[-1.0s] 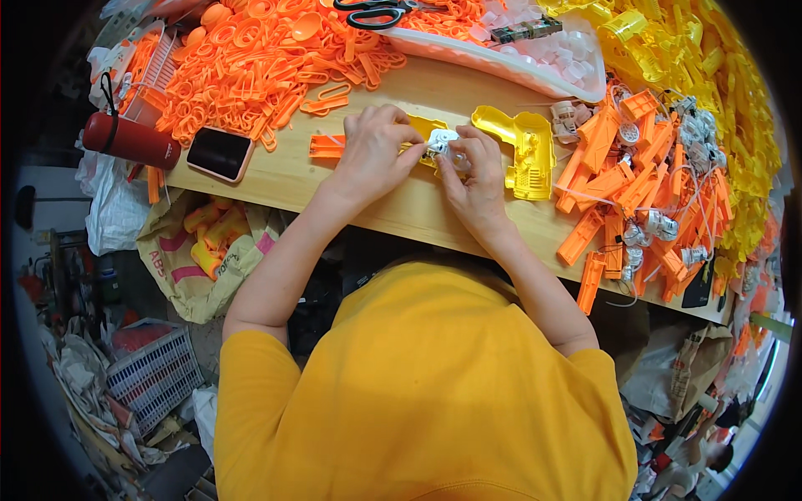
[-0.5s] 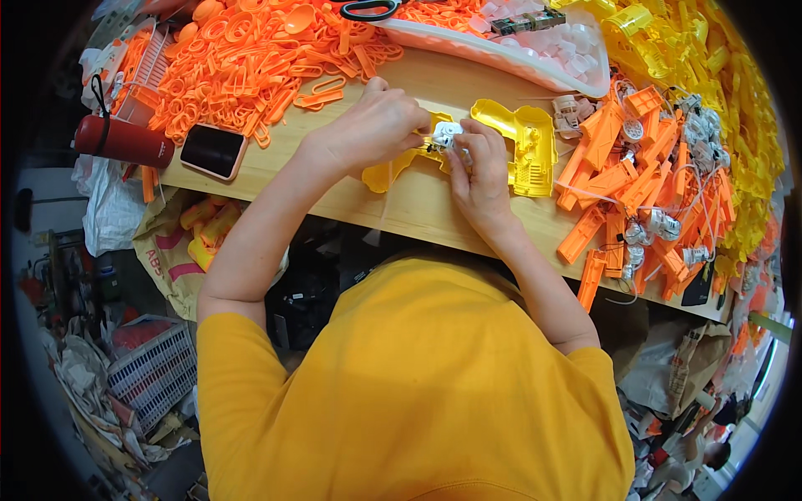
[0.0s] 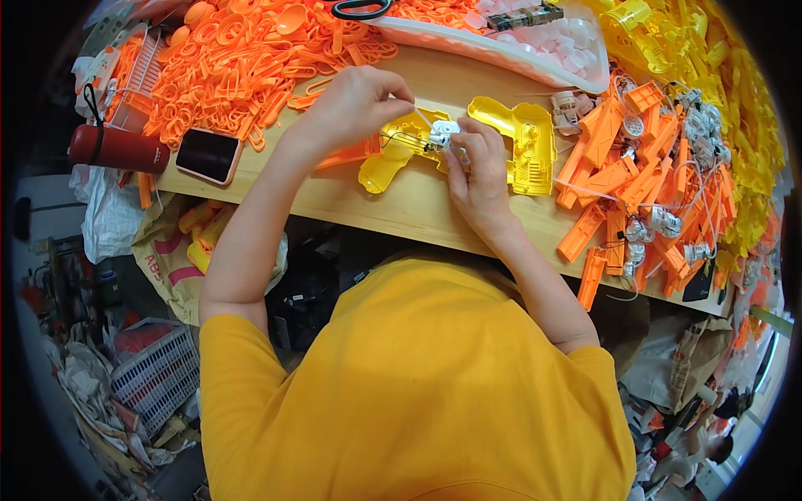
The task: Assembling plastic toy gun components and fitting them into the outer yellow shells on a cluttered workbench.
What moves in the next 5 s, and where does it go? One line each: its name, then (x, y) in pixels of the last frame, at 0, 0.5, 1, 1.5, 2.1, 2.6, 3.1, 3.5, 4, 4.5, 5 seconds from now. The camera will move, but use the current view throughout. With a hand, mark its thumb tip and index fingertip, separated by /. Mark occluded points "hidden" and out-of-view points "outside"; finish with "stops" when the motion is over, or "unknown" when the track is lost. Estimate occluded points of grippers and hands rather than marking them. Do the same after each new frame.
long orange plastic housing: (348, 153) (348, 153) (319, 163) (325, 158) (333, 152) (364, 144) (402, 135) (412, 127) (415, 127) (414, 137) (421, 145)
thin clear tube: (421, 115) (431, 173) (439, 226) stops
left hand: (410, 111)/(408, 109) (437, 197)/(433, 199) (406, 150)/(407, 143) (433, 125)/(424, 122) (425, 129)/(423, 125) (424, 130)/(421, 113) (408, 150)/(403, 114) (412, 134)/(413, 104) (410, 136)/(410, 108) (405, 139)/(411, 111) (407, 139)/(421, 98)

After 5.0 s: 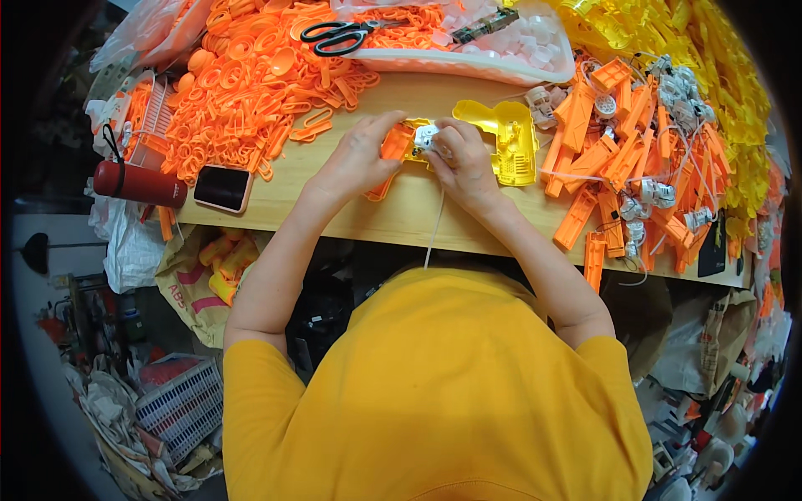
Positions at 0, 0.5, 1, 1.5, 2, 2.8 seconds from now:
long orange plastic housing: (391, 153) (385, 144) (378, 135) stops
left hand: (395, 157)/(402, 117) (402, 172)/(403, 138) (417, 25)/(414, 25) (416, 19)/(420, 21) (395, 169)/(391, 160) (410, 169)/(407, 163)

